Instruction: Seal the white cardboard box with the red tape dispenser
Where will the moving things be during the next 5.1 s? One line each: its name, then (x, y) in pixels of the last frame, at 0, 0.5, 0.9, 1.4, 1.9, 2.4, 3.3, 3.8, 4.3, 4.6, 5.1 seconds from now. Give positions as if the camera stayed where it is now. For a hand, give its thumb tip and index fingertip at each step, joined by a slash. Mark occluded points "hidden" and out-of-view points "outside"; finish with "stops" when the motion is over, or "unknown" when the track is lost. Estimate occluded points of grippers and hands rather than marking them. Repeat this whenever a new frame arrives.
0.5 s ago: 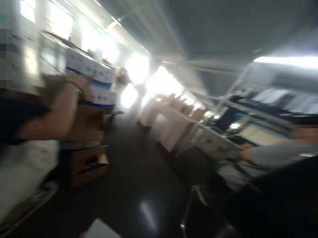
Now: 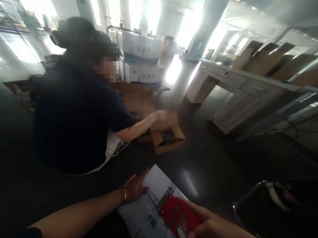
red tape dispenser: (179, 217) (176, 226) (178, 235) (170, 198) (180, 197) (187, 235) outside outside outside outside outside
left hand: (149, 189)/(148, 167) (145, 211)/(155, 177) (146, 198)/(149, 170) (138, 179)/(141, 176) (168, 234)/(176, 216) outside/(176, 220) outside/(171, 223) (151, 192)/(156, 181) (158, 186)/(158, 172) (159, 190)/(157, 175) outside
right hand: (199, 235)/(176, 198) outside/(173, 207) outside/(172, 207) (175, 205)/(158, 176) (184, 203)/(165, 182) outside/(173, 209) outside/(172, 214) outside/(167, 217) outside outside outside

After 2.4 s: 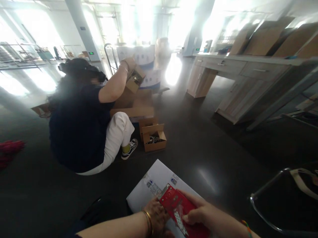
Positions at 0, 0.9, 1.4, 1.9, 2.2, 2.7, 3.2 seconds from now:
red tape dispenser: (183, 212) (188, 220) (184, 220) outside outside outside hidden
left hand: outside/(181, 208) (169, 236)/(177, 212) (154, 183)/(159, 173) (162, 179)/(162, 167) (164, 183)/(161, 170) outside outside
right hand: (190, 220)/(172, 194) (191, 221)/(173, 200) (184, 225)/(170, 203) outside outside outside unknown

